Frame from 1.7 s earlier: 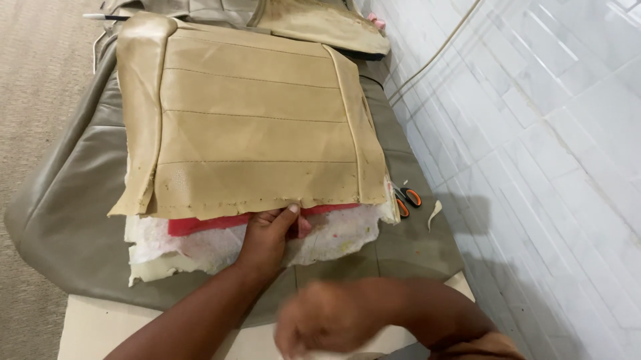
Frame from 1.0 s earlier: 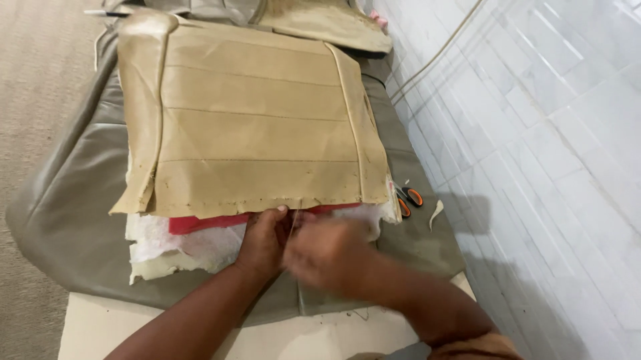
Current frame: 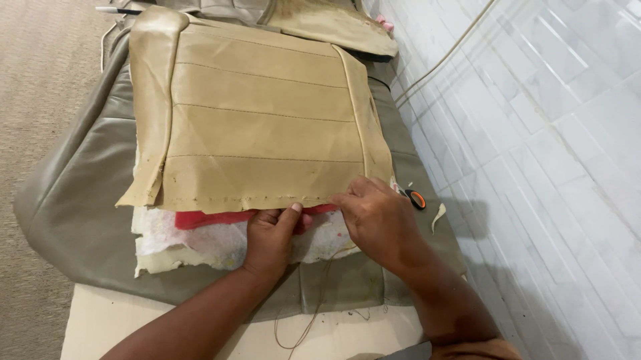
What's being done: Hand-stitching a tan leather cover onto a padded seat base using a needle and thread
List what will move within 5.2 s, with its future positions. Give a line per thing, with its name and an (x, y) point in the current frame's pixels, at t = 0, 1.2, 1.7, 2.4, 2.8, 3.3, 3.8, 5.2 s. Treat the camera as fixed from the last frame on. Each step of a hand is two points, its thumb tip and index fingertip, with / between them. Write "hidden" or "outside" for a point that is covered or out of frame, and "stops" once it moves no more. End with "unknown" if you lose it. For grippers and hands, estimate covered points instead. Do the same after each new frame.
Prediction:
needle with brown thread: (329, 202) (282, 194) outside (285, 211) (304, 284) (315, 195) (315, 199) (286, 205)
left hand: (298, 204)/(304, 214) (292, 195)/(305, 196) (293, 198)/(304, 212) (274, 198)/(275, 212) (279, 207)/(279, 211) (320, 259)/(322, 253) (290, 202)/(291, 220) (285, 203)/(289, 213)
right hand: (341, 202)/(334, 205) (289, 200)/(286, 188) outside (288, 211)/(299, 203) (311, 315)/(312, 301) (329, 203)/(320, 197) (325, 197)/(319, 199) (290, 200)/(293, 195)

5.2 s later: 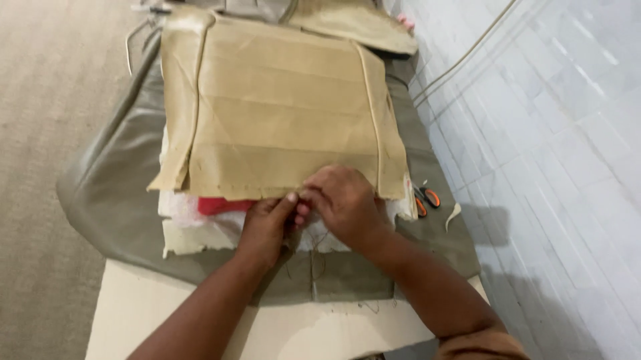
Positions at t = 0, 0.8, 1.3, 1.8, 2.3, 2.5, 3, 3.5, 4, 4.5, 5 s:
needle with brown thread: (298, 192) (282, 296) (294, 208) (304, 294) (301, 184) (293, 184) (287, 183) (279, 190) (252, 187) (300, 275) (289, 202)
left hand: (297, 192)/(302, 203) (294, 192)/(297, 205) (284, 191)/(300, 199) (280, 192)/(288, 202) (278, 191)/(282, 202) (278, 192)/(282, 202) (266, 184)/(275, 200) (271, 187)/(282, 202) (264, 196)/(274, 195) (273, 192)/(282, 202) (291, 215)/(294, 213)
right hand: (302, 188)/(305, 183) (293, 297)/(285, 289) (301, 210)/(301, 216) (321, 294)/(307, 293) (325, 185)/(313, 187) (319, 187)/(304, 187) (305, 180)/(297, 181) (293, 180)/(286, 185) (256, 194)/(261, 187) (312, 283)/(307, 279) (290, 209)/(292, 209)

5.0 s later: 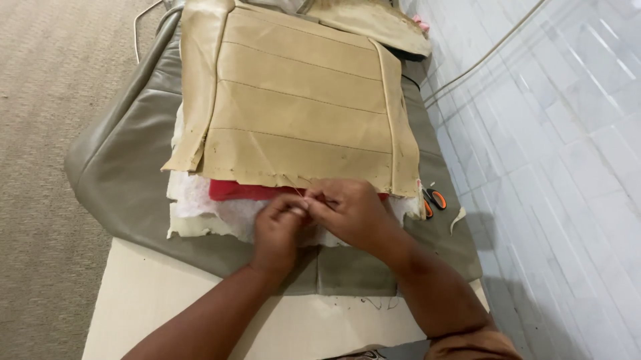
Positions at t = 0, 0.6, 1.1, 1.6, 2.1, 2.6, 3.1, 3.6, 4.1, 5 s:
needle with brown thread: (301, 196) (304, 188) (297, 179) (291, 176) (287, 176) (287, 174) (255, 174) (297, 318) (265, 183) (283, 174)
left hand: (302, 210)/(305, 208) (281, 186)/(279, 190) (283, 184)/(282, 185) (273, 180)/(277, 186) (266, 176)/(275, 188) (277, 179)/(276, 187) (273, 182)/(276, 181) (258, 180)/(278, 187) (227, 175)/(251, 163) (271, 182)/(271, 180)
right hand: (303, 203)/(305, 203) (327, 188)/(310, 190) (321, 183)/(311, 181) (307, 176)/(301, 175) (302, 174)/(295, 173) (306, 176)/(301, 177) (259, 172)/(267, 161) (319, 328)/(311, 332) (263, 192)/(280, 197) (303, 173)/(296, 174)

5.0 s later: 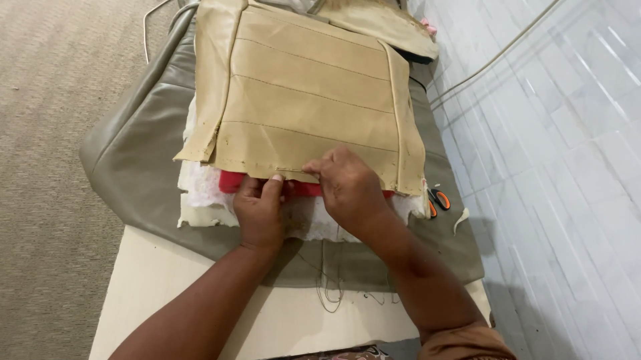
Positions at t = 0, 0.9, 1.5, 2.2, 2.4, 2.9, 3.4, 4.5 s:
needle with brown thread: (294, 170) (286, 168) (285, 169) (273, 168) (270, 157) (238, 183) (225, 221) (264, 181)
left hand: (282, 178)/(281, 176) (280, 177)/(279, 176) (255, 168)/(267, 178) (272, 169)/(273, 176) (272, 167)/(273, 172) (264, 180)/(269, 179) (276, 175)/(278, 179) (249, 176)/(262, 177)
right hand: (315, 170)/(307, 170) (309, 167)/(300, 166) (307, 169)/(300, 169) (289, 165)/(285, 163) (276, 161)/(278, 149) (237, 181)/(236, 176) (259, 200)/(256, 184) (262, 184)/(264, 178)

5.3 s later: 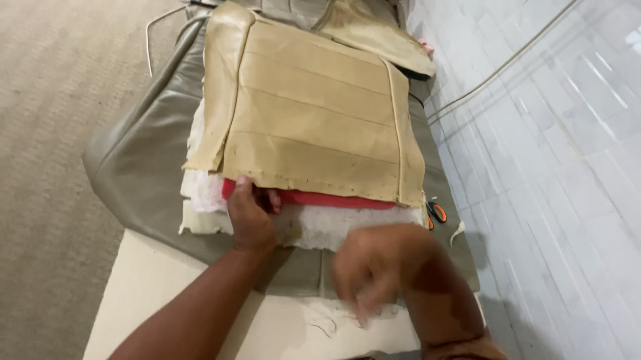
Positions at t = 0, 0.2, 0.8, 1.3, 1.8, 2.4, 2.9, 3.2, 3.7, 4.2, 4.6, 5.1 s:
needle with brown thread: (351, 305) (305, 192) (285, 177) (270, 173) (260, 171) (227, 183) (300, 225) (244, 178) (330, 252) (389, 193) (395, 181) (399, 199)
left hand: (247, 178)/(270, 194) (262, 175)/(262, 180) (261, 177)/(260, 173) (253, 177)/(255, 173) (248, 173)/(256, 182) (256, 184)/(245, 176) (233, 167)/(256, 186) (232, 168)/(253, 176) (231, 164)/(257, 173) (313, 184)/(312, 188) (385, 192)/(385, 197) (397, 193)/(392, 200)
right hand: (353, 302)/(351, 297) (332, 200)/(314, 189) (301, 178)/(296, 175) (291, 176)/(282, 175) (272, 172)/(270, 166) (241, 201)/(236, 194) (304, 241)/(312, 241) (247, 181)/(262, 171) (336, 258)/(340, 257) (401, 197)/(389, 180) (402, 187)/(398, 173) (405, 206)/(400, 194)

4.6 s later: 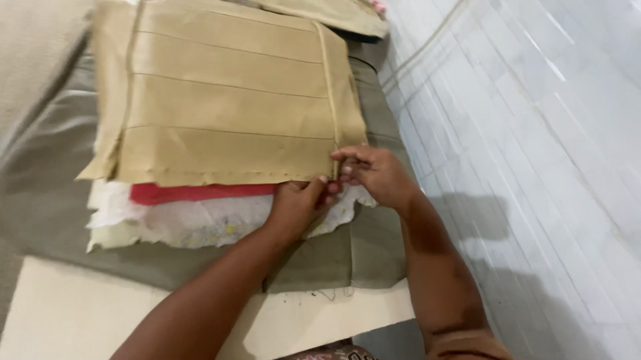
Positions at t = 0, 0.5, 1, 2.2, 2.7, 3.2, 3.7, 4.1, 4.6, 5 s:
needle with brown thread: (337, 163) (340, 183) (343, 176) (355, 177) (355, 180) (348, 183) (347, 183) (354, 179) (325, 175) (303, 276)
left hand: (329, 177)/(331, 181) (340, 176)/(338, 184) (328, 180)/(327, 193) (336, 182)/(336, 191) (334, 183)/(336, 186) (336, 184)/(334, 192) (328, 180)/(332, 186) (327, 180)/(332, 187) (323, 188)/(329, 199) (322, 183)/(332, 190)
right hand: (344, 169)/(338, 154) (347, 189)/(340, 177) (356, 177)/(350, 173) (377, 178)/(370, 180) (378, 179)/(370, 181) (361, 186)/(354, 182) (357, 181)/(351, 179) (355, 185)/(357, 177) (318, 182)/(320, 179) (314, 288)/(308, 297)

